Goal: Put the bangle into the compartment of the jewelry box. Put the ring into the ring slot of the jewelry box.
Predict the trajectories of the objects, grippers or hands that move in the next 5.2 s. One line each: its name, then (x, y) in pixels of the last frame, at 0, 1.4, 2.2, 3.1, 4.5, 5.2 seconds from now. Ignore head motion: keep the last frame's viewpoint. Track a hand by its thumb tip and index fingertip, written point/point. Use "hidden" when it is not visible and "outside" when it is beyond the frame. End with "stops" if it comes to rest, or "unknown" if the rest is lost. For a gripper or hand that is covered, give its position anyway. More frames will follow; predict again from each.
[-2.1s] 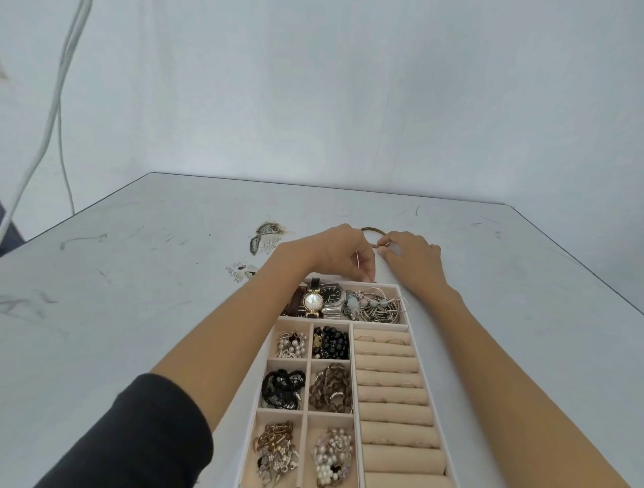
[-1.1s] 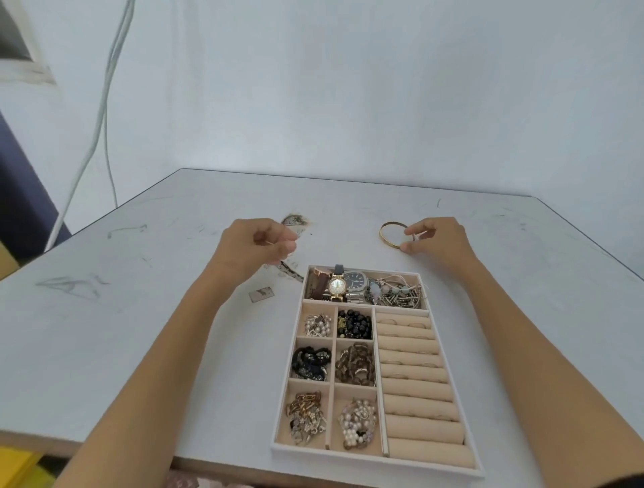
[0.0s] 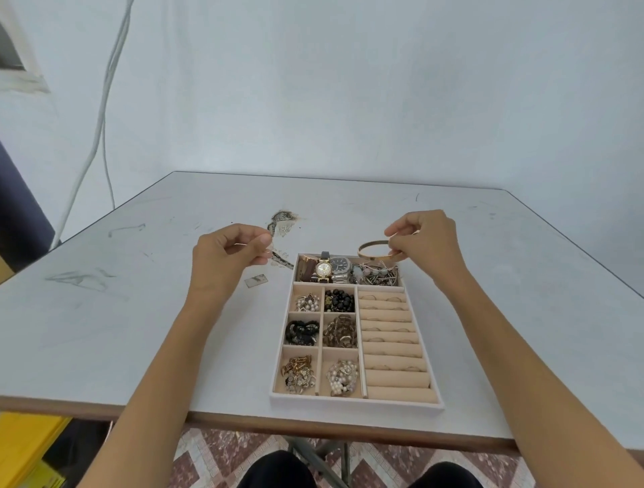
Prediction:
gold bangle: (376, 250) (373, 271) stops
small thin ring: (270, 244) (435, 382) hidden hidden (420, 384) (420, 384)
left hand: (268, 236)/(268, 235) (435, 372)/(438, 368) (433, 382)/(427, 382) (423, 386)/(426, 381) (317, 228)/(325, 256) (282, 247)/(289, 244)
right hand: (396, 246)/(386, 237) (426, 300)/(426, 276) (425, 302)/(425, 275) (426, 302)/(425, 275) (375, 235)/(368, 256) (369, 255)/(367, 249)

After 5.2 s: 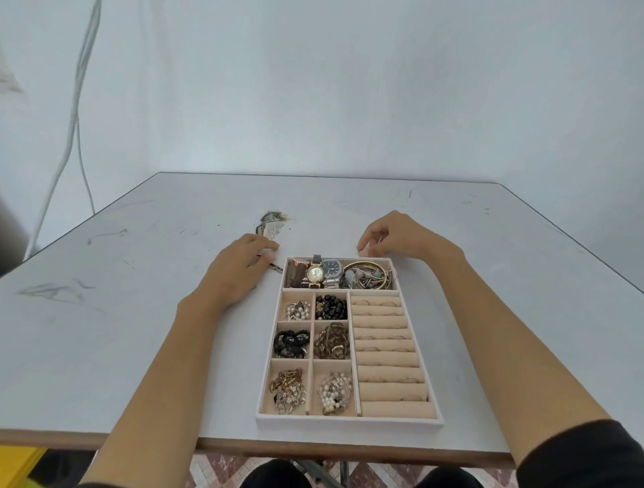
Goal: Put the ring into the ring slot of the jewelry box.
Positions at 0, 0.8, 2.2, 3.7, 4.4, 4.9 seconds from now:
jewelry box with compartments: (344, 332) (344, 332) (344, 332) (356, 332) (346, 226) (342, 229)
small thin ring: hidden (371, 309) hidden (392, 384) hidden hidden
left hand: (271, 251)/(279, 247) (264, 291)/(267, 265) (266, 291)/(268, 267) (285, 264)/(283, 244) (306, 156)/(301, 168) (301, 175)/(304, 187)
right hand: (362, 255)/(360, 250) (367, 316)/(377, 309) (363, 386)/(371, 350) (410, 287)/(415, 260) (390, 183)/(379, 193) (377, 188)/(370, 195)

